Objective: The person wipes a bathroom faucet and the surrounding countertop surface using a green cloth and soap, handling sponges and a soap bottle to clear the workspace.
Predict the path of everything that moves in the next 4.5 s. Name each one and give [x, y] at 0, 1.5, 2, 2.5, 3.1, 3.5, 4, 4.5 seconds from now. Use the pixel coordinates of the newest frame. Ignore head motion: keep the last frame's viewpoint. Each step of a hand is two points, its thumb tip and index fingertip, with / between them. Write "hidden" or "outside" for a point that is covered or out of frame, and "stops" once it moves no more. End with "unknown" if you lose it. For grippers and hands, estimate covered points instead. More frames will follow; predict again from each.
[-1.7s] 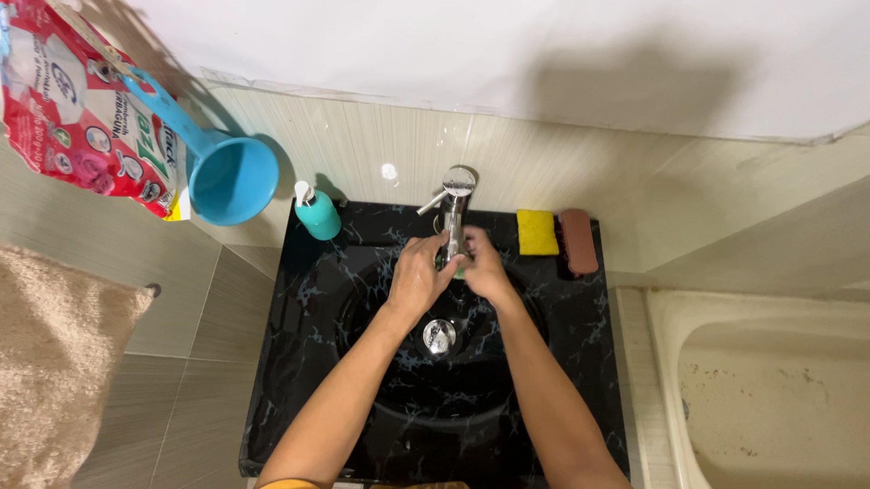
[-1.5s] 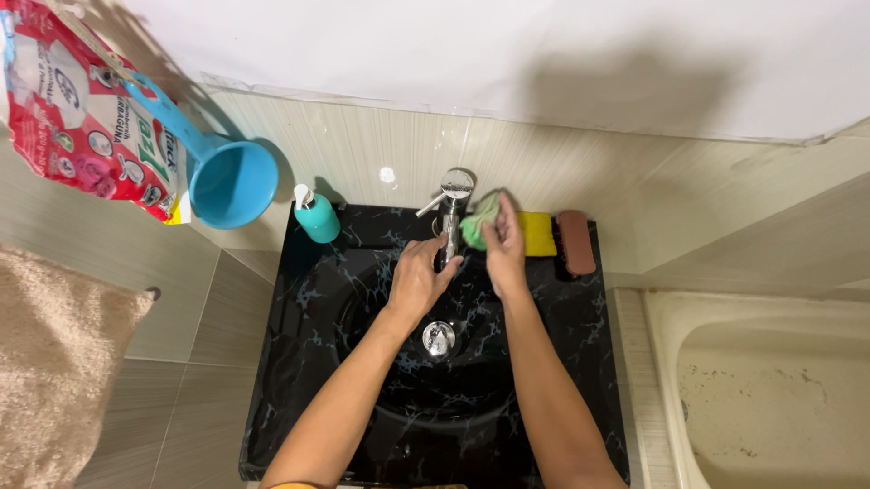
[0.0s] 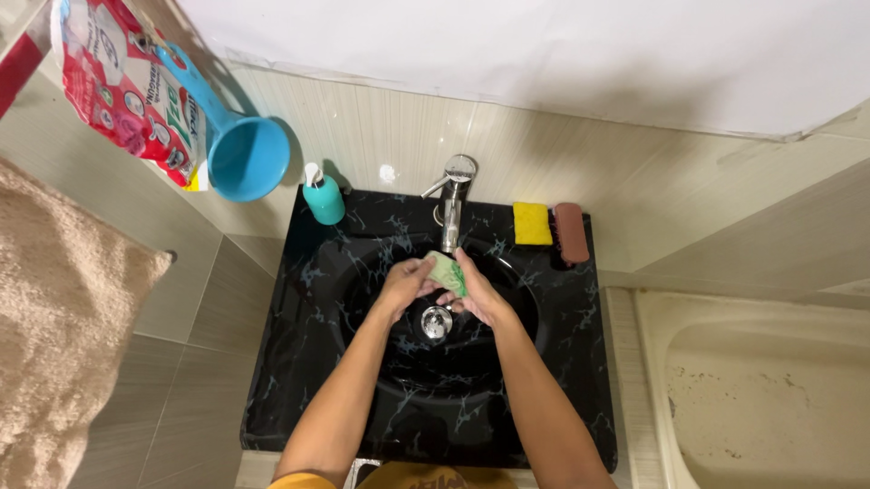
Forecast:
light green cloth: [446, 273] [439, 178] [437, 206] [417, 276] [437, 281] [440, 238] [450, 185] [447, 183]
left hand: [430, 256]/[434, 267] [441, 189]/[447, 173] [432, 238]/[430, 201] [405, 278]/[417, 261] [418, 295]/[408, 275] [419, 247]/[413, 228] [402, 171]/[406, 162] [397, 155]/[401, 144]
right hand: [459, 251]/[440, 269] [446, 242]/[457, 224] [448, 244]/[459, 225] [440, 279]/[441, 259] [468, 266]/[473, 265] [483, 244]/[472, 235] [500, 187]/[496, 179] [499, 187]/[498, 183]

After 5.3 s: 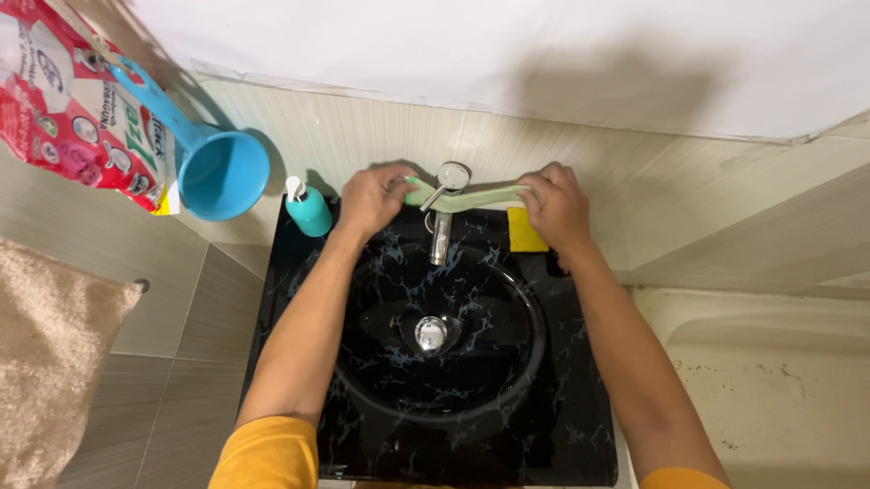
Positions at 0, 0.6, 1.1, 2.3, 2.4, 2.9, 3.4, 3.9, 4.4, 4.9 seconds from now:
light green cloth: [459, 201] [454, 202] [463, 217] [455, 201] [463, 187] [451, 170] [457, 213] [449, 283] [408, 170] [435, 175]
chrome faucet lever handle: [438, 193] [438, 193] [438, 193] [436, 193] [431, 192] [429, 190] [440, 203] [446, 208] [451, 204] [462, 205]
left hand: [414, 188]/[413, 177] [407, 186]/[407, 174] [411, 220]/[407, 223] [422, 212]/[425, 200] [415, 206]/[418, 197] [407, 201]/[407, 199] [433, 228]/[431, 224] [445, 272]/[425, 244] [409, 175]/[403, 160] [442, 180]/[441, 166]
right hand: [517, 192]/[516, 190] [510, 191]/[510, 187] [516, 225]/[522, 227] [436, 210]/[483, 176] [446, 212]/[482, 171] [458, 204]/[444, 153] [459, 219]/[473, 194] [464, 276]/[452, 257] [448, 227]/[456, 212] [468, 225]/[468, 211]

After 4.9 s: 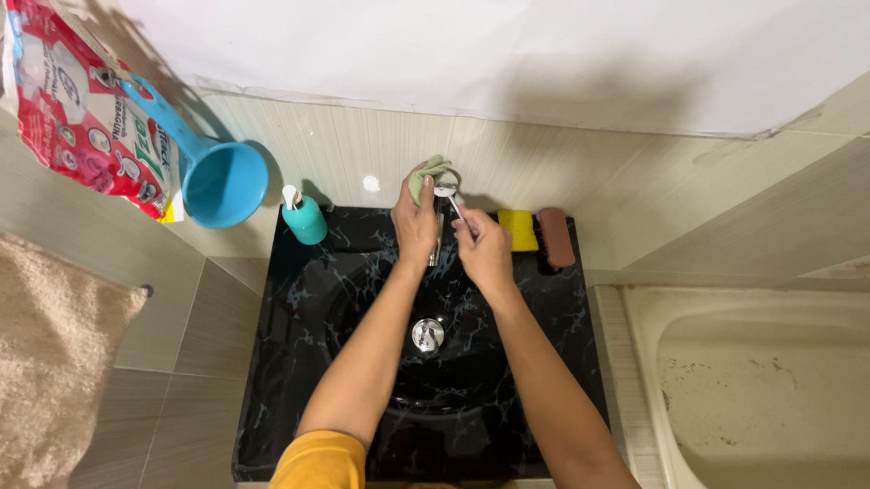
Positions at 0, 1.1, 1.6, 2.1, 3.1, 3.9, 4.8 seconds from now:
light green cloth: [426, 174] [425, 230] [465, 268] [408, 306] [415, 258] [432, 283] [441, 291]
left hand: [432, 178]/[431, 165] [421, 212]/[429, 216] [442, 257]/[443, 246] [403, 289]/[412, 294] [405, 239]/[420, 254] [400, 238]/[445, 248] [425, 291]/[424, 272]
right hand: [459, 221]/[458, 208] [455, 243]/[454, 215] [478, 254]/[472, 250] [451, 204]/[443, 216] [426, 264]/[419, 258] [472, 222]/[448, 187] [460, 278]/[457, 283]

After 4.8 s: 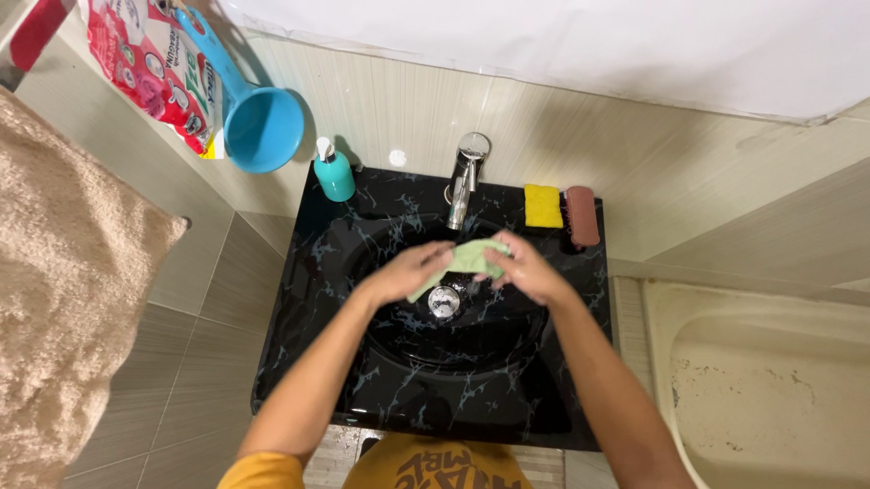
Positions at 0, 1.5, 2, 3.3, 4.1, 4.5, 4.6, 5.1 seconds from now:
light green cloth: [465, 259] [463, 192] [465, 196] [461, 201] [466, 175] [468, 168] [461, 162] [464, 162]
left hand: [449, 256]/[450, 239] [443, 185]/[441, 180] [433, 216]/[431, 213] [425, 206]/[422, 203] [415, 158]/[416, 167] [428, 130]/[426, 138] [424, 117]/[423, 127] [432, 108]/[421, 101]
right hand: [486, 248]/[481, 253] [479, 215]/[477, 210] [482, 181]/[479, 183] [488, 206]/[484, 206] [518, 158]/[521, 153] [514, 159]/[520, 150] [504, 161]/[509, 155] [505, 162]/[509, 154]

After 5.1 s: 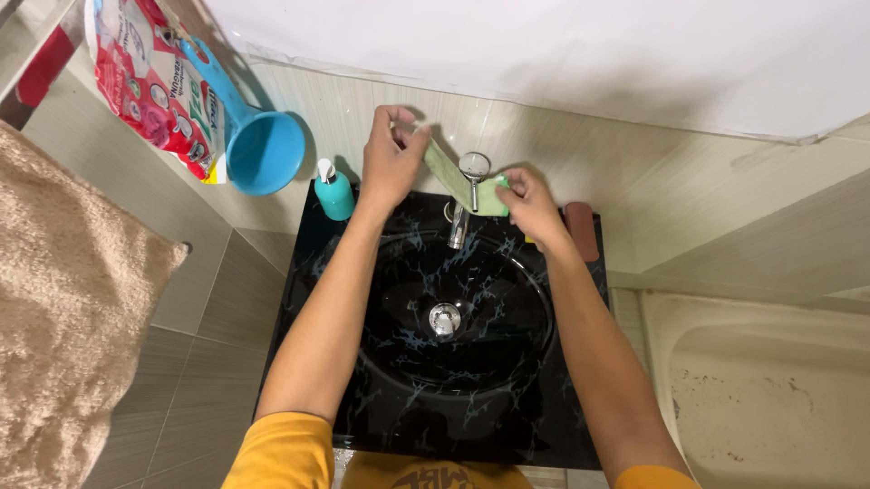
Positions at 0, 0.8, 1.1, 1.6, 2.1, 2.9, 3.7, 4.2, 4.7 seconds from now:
light green cloth: [459, 186] [491, 191] [464, 214] [431, 284] [437, 261] [470, 260] [435, 284] [458, 235] [450, 236]
left hand: [427, 135]/[416, 128] [462, 188]/[453, 174] [408, 175]/[404, 164] [412, 250]/[413, 248] [417, 240]/[411, 230] [446, 243]/[451, 231] [415, 252]/[424, 247] [402, 214]/[399, 202] [409, 227]/[404, 221]
right hand: [499, 185]/[503, 177] [504, 172]/[504, 164] [506, 209]/[504, 195] [463, 263]/[461, 251] [432, 243]/[430, 246] [472, 256]/[471, 240] [453, 282]/[456, 264] [497, 240]/[494, 233] [485, 236]/[487, 232]

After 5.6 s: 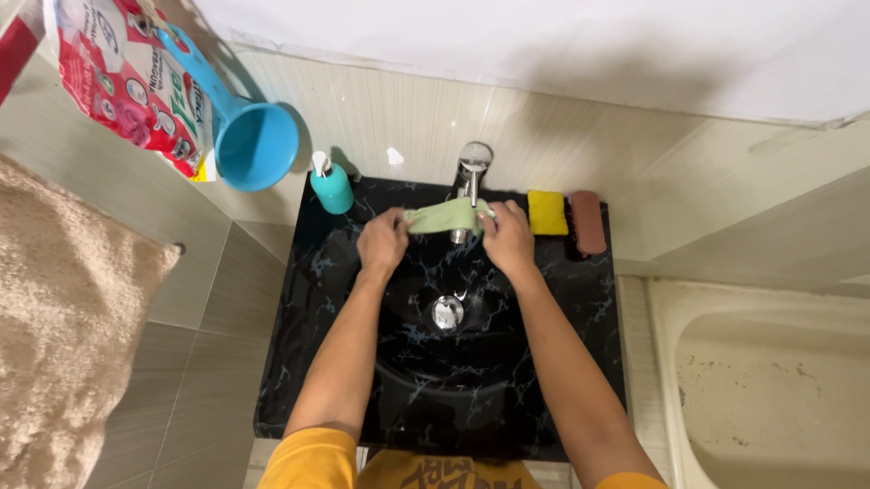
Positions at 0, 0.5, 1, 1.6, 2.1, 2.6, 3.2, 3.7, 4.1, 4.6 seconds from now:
light green cloth: [449, 216] [463, 208] [465, 203] [464, 205] [456, 260] [462, 219] [472, 218] [483, 198] [453, 193] [478, 197]
left hand: [412, 218]/[408, 211] [435, 207]/[428, 203] [441, 197]/[433, 197] [441, 199]/[431, 199] [406, 241]/[400, 238] [434, 206]/[423, 215] [441, 209]/[435, 210] [445, 197]/[437, 199] [434, 154]/[435, 158] [451, 168]/[446, 169]
right hand: [484, 217]/[489, 214] [494, 219]/[499, 222] [489, 226]/[494, 227] [485, 243]/[490, 236] [503, 259]/[506, 264] [483, 212]/[481, 224] [482, 205]/[478, 214] [506, 178]/[501, 189] [490, 193]/[484, 200] [497, 184]/[491, 189]

